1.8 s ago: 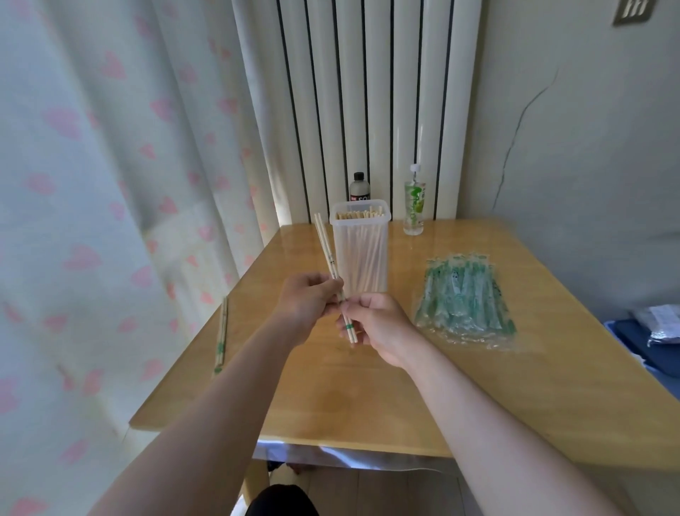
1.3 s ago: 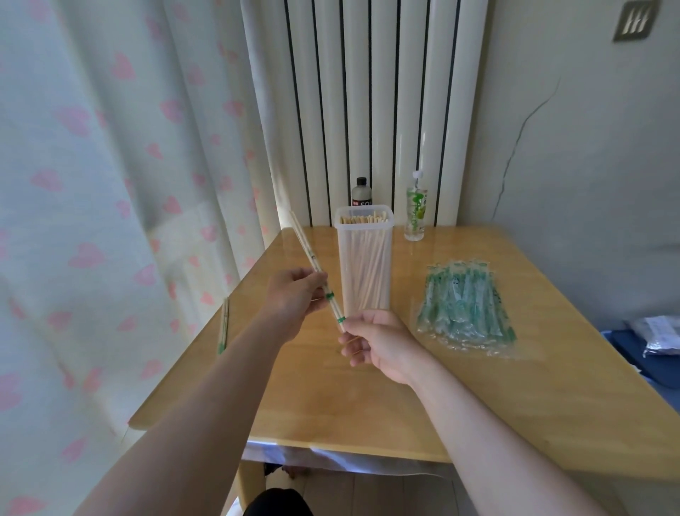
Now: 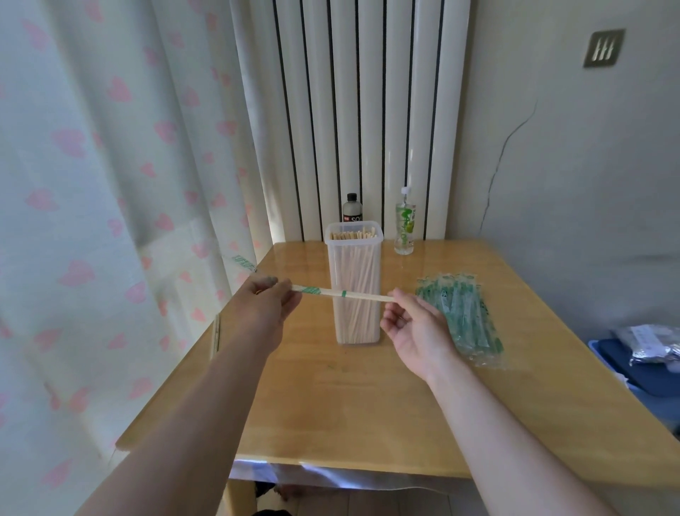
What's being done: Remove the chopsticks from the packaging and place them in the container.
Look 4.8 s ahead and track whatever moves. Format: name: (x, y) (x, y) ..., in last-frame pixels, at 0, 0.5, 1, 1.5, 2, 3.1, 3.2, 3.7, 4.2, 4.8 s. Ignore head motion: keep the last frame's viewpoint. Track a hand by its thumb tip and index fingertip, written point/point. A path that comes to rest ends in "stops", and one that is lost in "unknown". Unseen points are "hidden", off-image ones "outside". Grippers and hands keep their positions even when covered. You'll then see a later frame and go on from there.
pair of wooden chopsticks: (345, 295) (392, 254) (377, 198) hidden hidden hidden hidden hidden hidden hidden
clear green-printed chopstick wrapper: (285, 286) (246, 263) (302, 228) (296, 242) (318, 239) (449, 264) (441, 267) (447, 267) (438, 299) hidden
left hand: (290, 282)/(279, 281) (251, 260)/(244, 258) (299, 220)/(300, 222) (296, 236)/(299, 243) (320, 231)/(320, 237) (438, 265)/(445, 264) (440, 264)/(441, 262) (450, 273)/(445, 274) (449, 285)/(438, 290) (438, 274)/(441, 283)
right hand: (390, 297)/(388, 297) (436, 243)/(429, 244) (391, 162)/(394, 158) (342, 230)/(352, 239) (361, 190)/(362, 212) (503, 278)/(501, 261) (515, 290)/(512, 272) (514, 324)/(508, 318) (508, 323)/(504, 321) (509, 322)/(506, 321)

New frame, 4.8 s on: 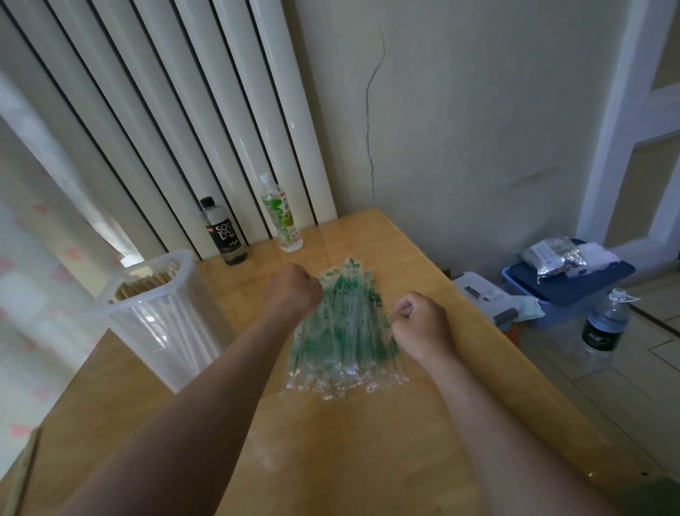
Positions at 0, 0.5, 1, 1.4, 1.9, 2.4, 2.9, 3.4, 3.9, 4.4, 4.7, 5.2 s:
pair of wooden chopsticks: (23, 473) (23, 473) (23, 473) (11, 512) (44, 462) (66, 378) (127, 387) (104, 402) (151, 388) (206, 328) (184, 202) (144, 262)
clear green-printed chopstick wrapper: (23, 473) (23, 473) (23, 473) (9, 513) (42, 462) (65, 379) (113, 369) (81, 390) (79, 415) (21, 380) (15, 345) (94, 369)
left hand: (304, 283)/(308, 294) (250, 328)/(260, 334) (9, 501)/(20, 501) (8, 505)/outside (26, 480)/(23, 479) (68, 417)/(53, 403) (111, 400)/(100, 384) (76, 400)/(72, 393) (94, 410)/(97, 409) (25, 383)/(15, 391) (29, 355)/(23, 362) (97, 375)/(97, 384)
right hand: (398, 314)/(395, 315) (312, 325)/(309, 343) (124, 479)/(137, 496) (124, 481)/(138, 498) (124, 474)/(124, 501) (111, 450)/(81, 494) (145, 441)/(116, 479) (164, 455)/(155, 456) (188, 379)/(191, 370) (231, 296)/(224, 304) (200, 152)/(191, 173) (92, 222)/(97, 211)

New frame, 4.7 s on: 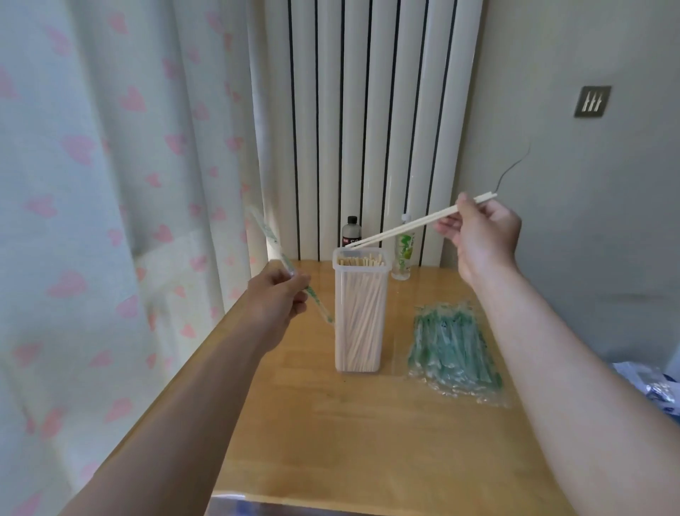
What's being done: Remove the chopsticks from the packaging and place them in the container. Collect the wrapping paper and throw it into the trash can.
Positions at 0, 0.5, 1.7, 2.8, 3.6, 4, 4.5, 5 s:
pair of wooden chopsticks: (421, 221) (367, 247) hidden hidden hidden hidden hidden hidden
clear green-printed chopstick wrapper: (290, 269) (305, 302) (336, 301) (425, 324) hidden hidden hidden hidden
bunch of empty plastic wrappers: (453, 350) (453, 350) (453, 350) (453, 350) (457, 350) (454, 348) (443, 338) (449, 333)
left hand: (309, 277)/(302, 280) (320, 306)/(315, 312) (363, 306)/(364, 304) (428, 313)/(433, 322) (439, 301)/(430, 316) (449, 300)/(420, 319) (472, 322)/(454, 339) (465, 325)/(462, 337)
right hand: (463, 200)/(457, 210) (367, 216)/(374, 211) (364, 310)/(364, 312) (516, 354)/(506, 337) (507, 370)/(506, 362) (495, 332)/(490, 345) (456, 326)/(441, 329) (462, 332)/(447, 328)

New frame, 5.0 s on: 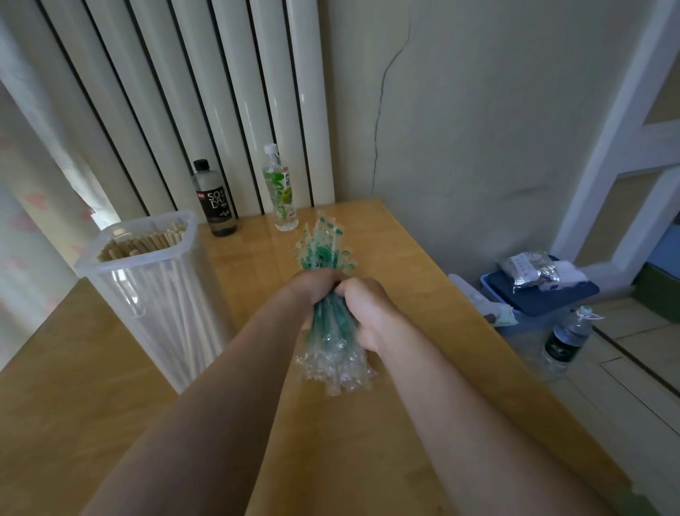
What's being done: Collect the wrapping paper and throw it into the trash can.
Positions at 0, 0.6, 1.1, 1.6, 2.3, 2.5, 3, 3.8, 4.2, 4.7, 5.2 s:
bunch of empty plastic wrappers: (330, 301) (354, 281) (378, 283) (396, 306) outside outside outside (572, 507) (585, 511) outside outside
left hand: (349, 284)/(349, 299) (365, 264)/(357, 263) (391, 251)/(401, 256) (425, 332)/(435, 311) outside outside outside (592, 514)/(600, 515) (605, 515)/(610, 514) outside outside
right hand: (344, 297)/(327, 295) (367, 281)/(352, 285) (346, 211)/(364, 233) (379, 242)/(419, 239) outside outside outside outside outside outside (643, 506)/(622, 511)

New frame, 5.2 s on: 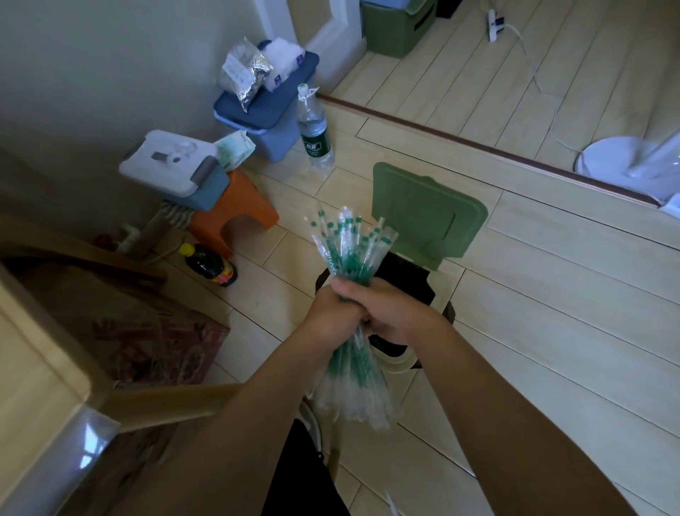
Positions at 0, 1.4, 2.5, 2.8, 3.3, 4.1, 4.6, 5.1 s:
bunch of empty plastic wrappers: (352, 311) (388, 303) (371, 298) (370, 296) (368, 304) stops
left hand: (366, 298)/(373, 284) (343, 299)/(340, 308) (324, 291)/(333, 282) (324, 291)/(332, 283) (325, 295)/(328, 284) (318, 315)/(323, 303) (294, 316)/(299, 306) (301, 305)/(307, 294)
right hand: (325, 279)/(329, 287) (380, 294)/(376, 289) (370, 305)/(378, 306) (356, 299)/(371, 296) (368, 286)/(372, 291) (430, 228)/(438, 231) (431, 236)/(456, 208) (432, 225)/(451, 206)

